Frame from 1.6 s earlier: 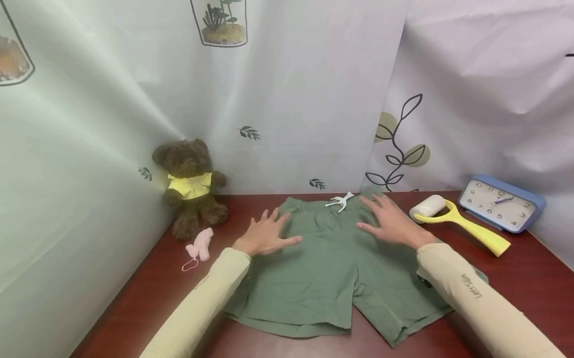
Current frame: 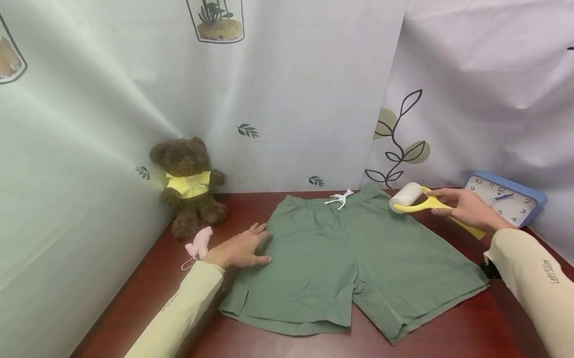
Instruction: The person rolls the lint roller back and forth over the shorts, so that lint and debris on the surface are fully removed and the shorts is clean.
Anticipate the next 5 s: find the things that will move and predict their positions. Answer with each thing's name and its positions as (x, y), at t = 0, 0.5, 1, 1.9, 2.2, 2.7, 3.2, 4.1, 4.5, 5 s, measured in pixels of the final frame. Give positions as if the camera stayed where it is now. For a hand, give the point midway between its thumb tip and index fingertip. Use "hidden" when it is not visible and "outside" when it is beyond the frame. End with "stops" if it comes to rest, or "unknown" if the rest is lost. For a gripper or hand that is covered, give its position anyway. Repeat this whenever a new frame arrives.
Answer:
yellow lint roller: (432, 203) (387, 199) (339, 202) (314, 209) (319, 208) (341, 206) (367, 204) (408, 205) (419, 206) (433, 210)
right hand: (429, 204) (383, 201) (335, 203) (306, 211) (311, 210) (335, 207) (361, 206) (403, 207) (414, 208) (430, 211)

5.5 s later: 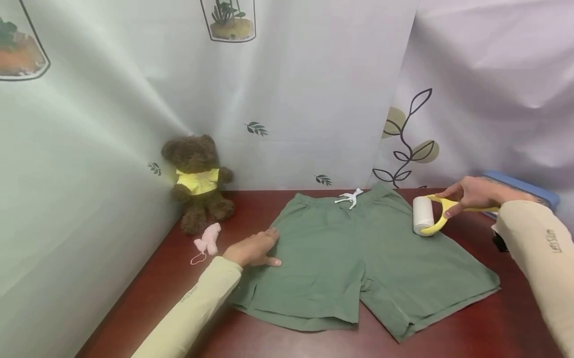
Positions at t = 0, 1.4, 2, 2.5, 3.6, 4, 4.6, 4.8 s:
yellow lint roller: (448, 207) (314, 225) (340, 223) (369, 223) (434, 225) (458, 227) (481, 226) (468, 213)
right hand: (441, 208) (305, 226) (331, 226) (361, 224) (428, 224) (453, 226) (474, 227) (460, 215)

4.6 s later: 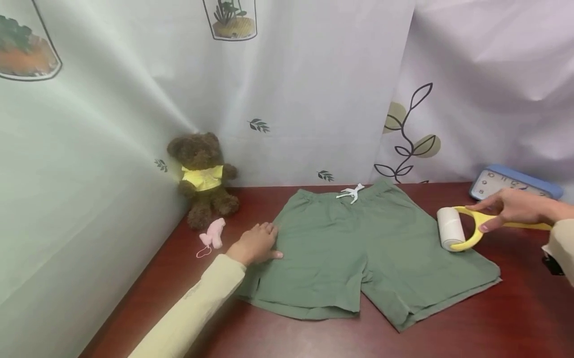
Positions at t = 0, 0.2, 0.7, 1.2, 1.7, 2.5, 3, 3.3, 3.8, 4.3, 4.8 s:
yellow lint roller: (482, 220) (468, 206) (369, 211) (316, 230) (314, 235) (377, 234) (419, 234) (449, 235) (479, 235) (501, 237) (475, 212)
left hand: (275, 244) (275, 254) (268, 269) stops
right hand: (475, 221) (460, 209) (362, 212) (306, 231) (306, 236) (370, 234) (413, 234) (443, 234) (473, 237) (496, 240) (467, 214)

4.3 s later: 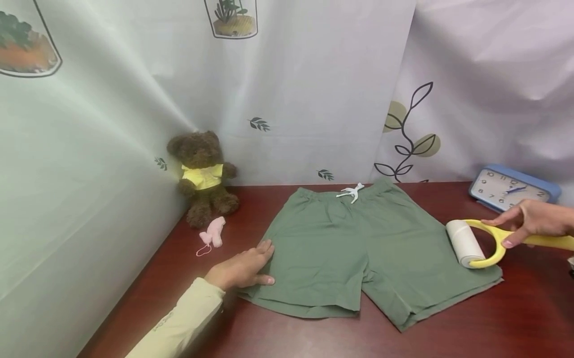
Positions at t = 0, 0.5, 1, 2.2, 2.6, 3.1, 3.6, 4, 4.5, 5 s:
yellow lint roller: (500, 236) (475, 211) (360, 224) (329, 243) (353, 243) (384, 243) (420, 243) (465, 243) (512, 246) (528, 239)
right hand: (496, 238) (467, 213) (353, 225) (319, 247) (342, 248) (376, 246) (413, 244) (460, 244) (505, 249) (517, 244)

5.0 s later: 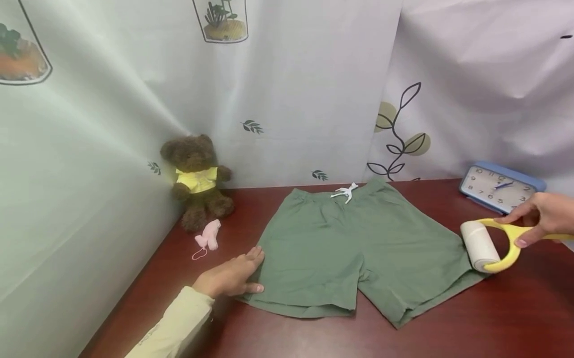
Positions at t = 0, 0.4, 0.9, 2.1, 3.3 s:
yellow lint roller: (515, 234) (452, 206) (331, 248) (341, 265) (408, 259)
right hand: (505, 238) (448, 207) (324, 249) (333, 270) (402, 264)

